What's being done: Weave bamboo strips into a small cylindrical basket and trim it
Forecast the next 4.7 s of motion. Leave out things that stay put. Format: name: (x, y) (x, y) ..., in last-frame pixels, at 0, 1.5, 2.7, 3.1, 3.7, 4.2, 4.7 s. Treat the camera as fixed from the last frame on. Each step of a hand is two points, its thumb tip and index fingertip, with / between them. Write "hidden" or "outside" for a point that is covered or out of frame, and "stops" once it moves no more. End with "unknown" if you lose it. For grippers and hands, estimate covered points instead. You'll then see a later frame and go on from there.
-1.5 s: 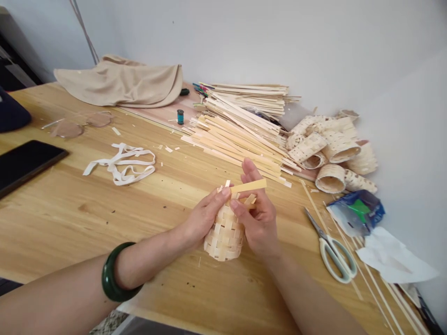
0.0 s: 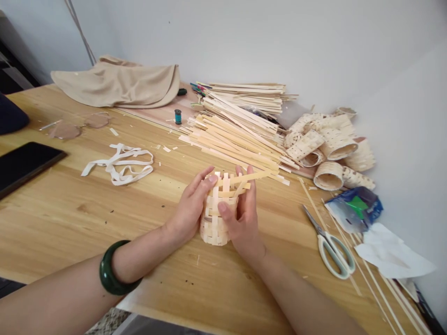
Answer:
small woven bamboo basket: (219, 212) (232, 215) (219, 231) (228, 212) (226, 209) (222, 205) (219, 203)
left hand: (217, 173)/(215, 167) (227, 181)/(227, 182) (229, 192)/(217, 210) (240, 204)/(215, 162) (234, 204)/(229, 182) (234, 198)/(226, 173) (231, 192)/(222, 164)
right hand: (221, 198)/(244, 166) (233, 185)/(232, 181) (229, 195)/(233, 193) (249, 186)/(252, 181) (252, 188)/(249, 178) (255, 178)/(247, 181) (246, 180)/(249, 190)

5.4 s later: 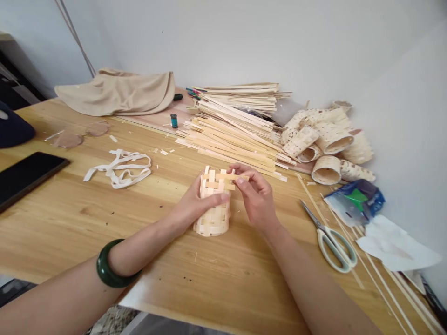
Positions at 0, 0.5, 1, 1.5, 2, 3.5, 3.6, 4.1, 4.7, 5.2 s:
small woven bamboo basket: (213, 204) (211, 211) (209, 208) (208, 206) (206, 209) (205, 195) (205, 196) (210, 210) (198, 248) (202, 266)
white-handled scissors: (330, 238) (330, 238) (330, 238) (330, 238) (330, 238) (330, 238) (330, 238) (321, 233) (340, 251) (263, 295)
left hand: (228, 193)/(215, 170) (227, 191)/(224, 190) (222, 186)/(223, 183) (226, 189)/(218, 176) (229, 192)/(218, 175) (211, 175)/(209, 162) (208, 169)/(210, 166) (218, 176)/(222, 183) (196, 198)/(209, 214) (208, 226)/(207, 211)
right hand: (237, 178)/(239, 185) (232, 182)/(230, 189) (223, 187)/(225, 190) (224, 188)/(225, 177) (232, 185)/(232, 194) (231, 178)/(227, 175) (242, 172)/(240, 165) (334, 244)/(330, 237) (329, 253)/(314, 226) (253, 304)/(238, 301)

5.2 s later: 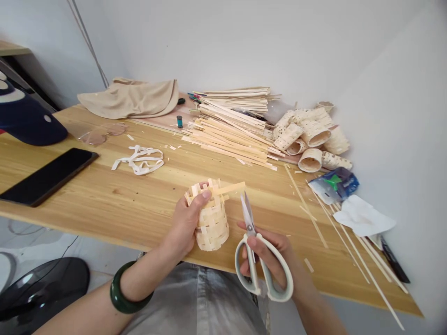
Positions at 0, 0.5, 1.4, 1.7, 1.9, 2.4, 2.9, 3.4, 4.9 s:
small woven bamboo basket: (210, 219) (215, 220) (225, 221) (227, 213) (226, 204) (222, 198) (222, 200) (222, 198) (225, 201)
white-handled scissors: (256, 248) (253, 240) (292, 198) (283, 200) (291, 208) stops
left hand: (214, 188)/(212, 186) (220, 190)/(216, 189) (227, 183)/(234, 201) (230, 179)/(242, 194) (232, 172)/(238, 187) (239, 177)/(235, 176) (238, 182)/(236, 176) (237, 181)/(233, 172) (237, 181)/(230, 184)
right hand: (245, 237)/(236, 245) (236, 246)/(235, 224) (284, 202)/(285, 192) (276, 191)/(273, 188) (246, 184)/(245, 175) (238, 186)/(240, 180) (235, 191)/(240, 181) (246, 182)/(242, 173) (237, 188)/(235, 187)

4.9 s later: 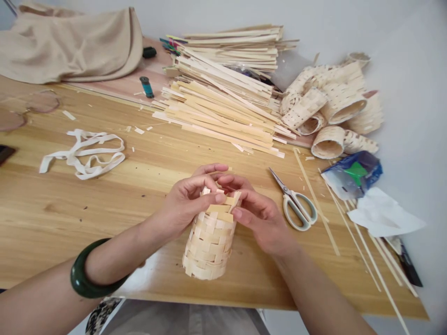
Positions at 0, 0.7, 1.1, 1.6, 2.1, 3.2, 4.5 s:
small woven bamboo basket: (211, 236) (207, 241) (206, 240) (205, 243) (208, 243) (216, 225) (220, 207)
left hand: (230, 195)/(220, 202) (227, 198)/(210, 205) (228, 203)/(216, 202) (226, 203)/(217, 203) (221, 195)/(215, 201) (220, 180)/(217, 165) (230, 209)/(235, 183)
right hand: (231, 210)/(227, 208) (219, 219)/(229, 215) (216, 219)/(219, 199) (218, 219)/(227, 204) (220, 218)/(226, 209) (233, 201)/(234, 196) (245, 197)/(247, 195)

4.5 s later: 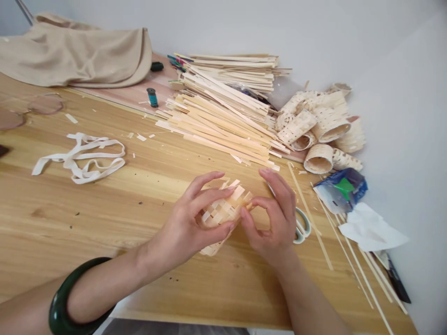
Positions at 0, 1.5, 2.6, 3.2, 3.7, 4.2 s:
small woven bamboo basket: (220, 217) (211, 235) (216, 227) (212, 210) (214, 220) (208, 219)
left hand: (230, 219)/(236, 194) (228, 197)/(234, 194) (225, 232)/(228, 177) (224, 215)/(213, 163) (226, 205)/(211, 155) (226, 197)/(225, 173)
right hand: (244, 207)/(247, 205) (240, 223)/(240, 219) (260, 212)/(255, 198) (237, 227)/(249, 194) (225, 219)/(232, 200) (219, 226)/(230, 194)

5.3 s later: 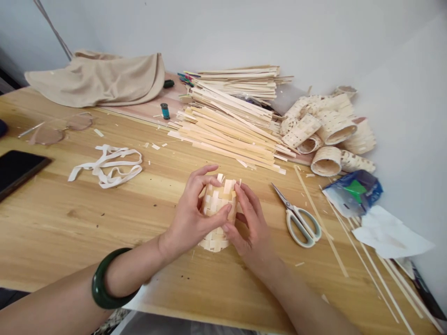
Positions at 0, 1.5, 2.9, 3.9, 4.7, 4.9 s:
small woven bamboo basket: (218, 214) (240, 214) (220, 204) (225, 199) (227, 205) (223, 203)
left hand: (232, 207)/(220, 188) (228, 200)/(218, 196) (231, 192)/(228, 189) (237, 203)/(224, 165) (236, 214)/(217, 168) (242, 217)/(229, 178)
right hand: (222, 223)/(235, 184) (236, 217)/(249, 197) (239, 213)/(242, 197) (242, 201)/(246, 182) (242, 207)/(246, 187) (242, 208)/(248, 188)

